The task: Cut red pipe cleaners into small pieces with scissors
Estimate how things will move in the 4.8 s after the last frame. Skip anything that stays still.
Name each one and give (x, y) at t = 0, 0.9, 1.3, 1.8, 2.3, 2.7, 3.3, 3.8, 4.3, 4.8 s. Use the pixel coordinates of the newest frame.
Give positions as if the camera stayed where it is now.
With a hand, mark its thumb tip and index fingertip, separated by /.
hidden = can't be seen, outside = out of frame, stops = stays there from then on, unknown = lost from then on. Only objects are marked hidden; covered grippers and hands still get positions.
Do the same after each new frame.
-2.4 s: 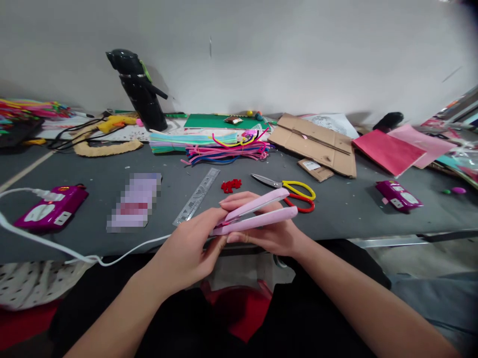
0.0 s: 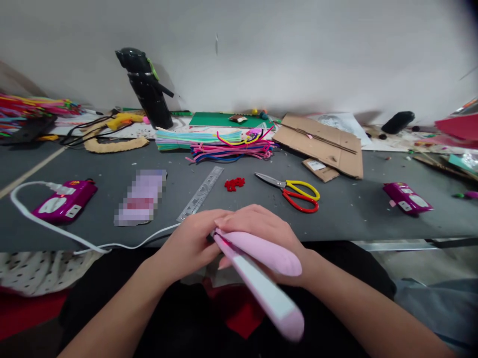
pink hair straightener: (258, 266) (257, 259) (255, 263) (255, 242) (80, 192) (102, 192) (110, 189) stops
bunch of pink and blue pipe cleaners: (232, 149) (232, 149) (232, 149) (232, 149) (232, 149) (232, 149) (232, 149) (232, 149) (232, 149) (239, 139)
left hand: (230, 238)/(240, 231) (228, 235)/(226, 240) (230, 238)/(229, 244) (225, 239)/(225, 243) (90, 213)/(74, 218) (105, 200)/(89, 214) (148, 177)/(146, 183) (219, 185)/(216, 191) (222, 169)/(222, 173) (228, 141)/(233, 140)
right hand: (227, 265)/(217, 233) (223, 278)/(222, 223) (224, 274)/(227, 247) (225, 268)/(221, 226) (228, 250)/(216, 220) (227, 261)/(210, 237) (225, 272)/(234, 267) (242, 235)/(242, 236) (282, 157)/(279, 152) (275, 138)/(273, 146)

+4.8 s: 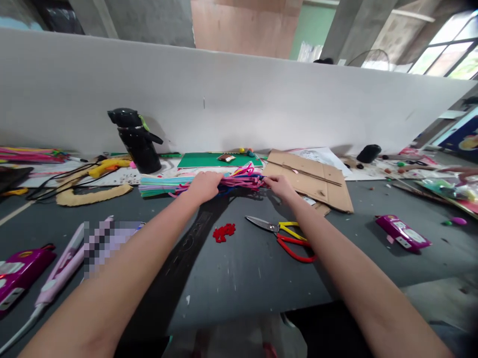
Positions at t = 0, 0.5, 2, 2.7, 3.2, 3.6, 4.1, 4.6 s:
long red pipe cleaner: hidden hidden (255, 178) (287, 148) (190, 257) (201, 259) (225, 280) outside
bunch of pink and blue pipe cleaners: (228, 182) (227, 176) (216, 179) (222, 186) (209, 207) stops
left hand: (216, 185)/(222, 183) (216, 175)/(220, 175) (199, 176)/(203, 177) (213, 185)/(218, 180) (210, 220)/(219, 216) (200, 264)/(197, 272) (236, 292)/(235, 281) (234, 273)/(229, 293)
right hand: (263, 179)/(262, 185) (260, 184)/(260, 181) (266, 180)/(268, 180) (356, 141)/(354, 144) (267, 202)/(265, 209) (259, 239)/(261, 248) (247, 270)/(246, 277) (230, 257)/(229, 258)

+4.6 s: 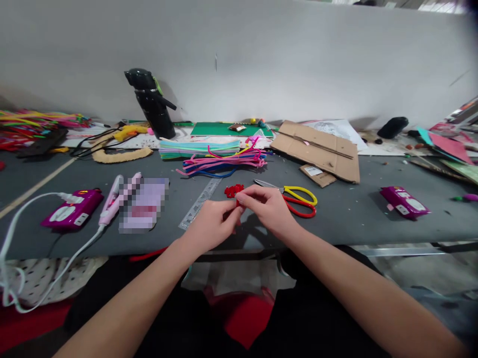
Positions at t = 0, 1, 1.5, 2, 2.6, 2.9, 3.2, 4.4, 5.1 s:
long red pipe cleaner: (153, 255) (237, 241) (229, 231) (230, 223) (245, 205) (245, 206) (246, 208) (244, 191) (244, 195)
clear plastic ruler: (199, 203) (197, 205) (228, 200) (229, 204) (236, 202) (236, 203) (237, 204) (244, 182) (234, 194)
left hand: (242, 209)/(238, 225) (200, 208)/(192, 206) (237, 202)/(238, 194) (246, 206)/(241, 196) (248, 207)/(243, 195) (248, 209)/(244, 197) (249, 209)/(244, 197) (261, 186)/(257, 191) (259, 186)/(255, 192)
right hand: (240, 196)/(238, 198) (242, 196)/(245, 202) (248, 187)/(249, 191) (246, 185)/(248, 189) (254, 178)/(255, 181) (257, 176)/(255, 181) (258, 176)/(256, 181) (260, 178)/(258, 182) (259, 179)/(256, 185)

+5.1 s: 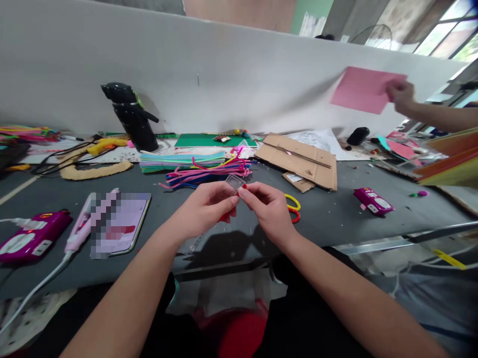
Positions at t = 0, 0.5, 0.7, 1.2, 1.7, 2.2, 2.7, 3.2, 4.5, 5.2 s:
long red pipe cleaner: (229, 208) (226, 212) (226, 211) (220, 205) (201, 215) (207, 186) (182, 213) (179, 217) (178, 218) (182, 215)
clear plastic ruler: (217, 209) (214, 212) (213, 212) (205, 213) (191, 218) (180, 217) (174, 220) (172, 224) (171, 225) (177, 222)
scissors with red and yellow handles: (290, 206) (290, 206) (290, 206) (290, 206) (271, 202) (272, 199) (247, 219) (245, 219) stops
left hand: (243, 199)/(239, 204) (242, 197)/(237, 204) (241, 200)/(236, 206) (233, 199)/(227, 207) (222, 195)/(219, 201) (210, 189)/(206, 197) (206, 190)/(198, 201) (208, 193)/(199, 203) (208, 193)/(200, 202) (212, 197)/(206, 202)
right hand: (242, 192)/(240, 197) (241, 193)/(240, 198) (240, 194)/(239, 198) (246, 199)/(243, 201) (285, 215)/(283, 207) (268, 210)/(276, 208) (241, 233)/(253, 229) (240, 233)/(250, 231) (243, 231)/(250, 230) (235, 222)/(252, 230)

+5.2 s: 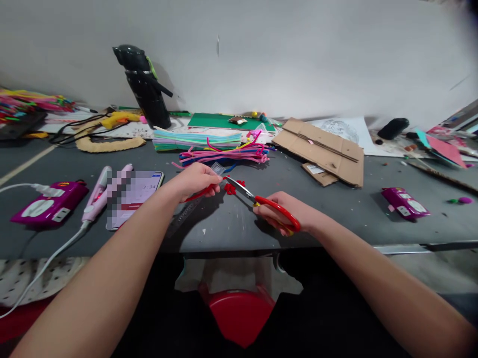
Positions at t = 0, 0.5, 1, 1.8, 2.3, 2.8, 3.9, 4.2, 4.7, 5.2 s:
long red pipe cleaner: (196, 197) (189, 203) (193, 201) (223, 204) (225, 211) (219, 216) (194, 197) (191, 196) (191, 197) (193, 200)
clear plastic ruler: (190, 203) (192, 206) (191, 206) (209, 217) (207, 221) (205, 226) (185, 205) (184, 204) (184, 205) (188, 209)
scissors with red and yellow handles: (264, 204) (255, 203) (254, 203) (272, 173) (274, 172) (275, 168) (267, 204) (266, 205) (265, 206) (262, 209)
left hand: (227, 181)/(221, 186) (225, 186)/(219, 191) (225, 186)/(219, 191) (245, 187)/(241, 194) (251, 195)/(243, 203) (250, 196)/(241, 205) (225, 178)/(216, 185) (223, 177)/(214, 184) (223, 178)/(214, 184) (226, 184)/(218, 189)
right hand: (253, 210)/(270, 220) (247, 206)/(262, 217) (243, 208)/(263, 217) (250, 187)/(258, 191) (252, 187)/(265, 185) (252, 187)/(266, 183) (262, 217)/(272, 220) (259, 218)/(271, 220) (260, 220)/(271, 222) (255, 219)/(274, 225)

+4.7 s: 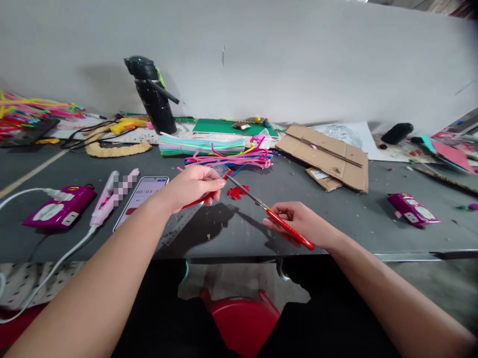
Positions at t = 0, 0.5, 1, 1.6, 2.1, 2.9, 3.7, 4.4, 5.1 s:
long red pipe cleaner: (197, 202) (198, 205) (200, 209) (206, 206) (232, 214) (229, 213) (193, 201) (194, 202) (197, 202)
clear plastic ruler: (190, 211) (193, 214) (198, 217) (203, 214) (216, 226) (213, 224) (196, 208) stops
scissors with red and yellow handles: (270, 212) (267, 214) (267, 211) (276, 194) (283, 177) (286, 172) (269, 204) stops
left hand: (228, 184)/(219, 189) (231, 189)/(223, 194) (233, 189)/(228, 193) (239, 186)/(232, 191) (258, 203)/(248, 208) (255, 200)/(245, 207) (229, 178)/(223, 183) stops
right hand: (265, 226)/(276, 228) (260, 225)/(279, 231) (258, 216)/(280, 230) (261, 206)/(268, 212) (255, 196)/(269, 194) (258, 187)/(274, 189) (261, 213)/(277, 219) (262, 217)/(277, 222) (263, 217)/(279, 221)

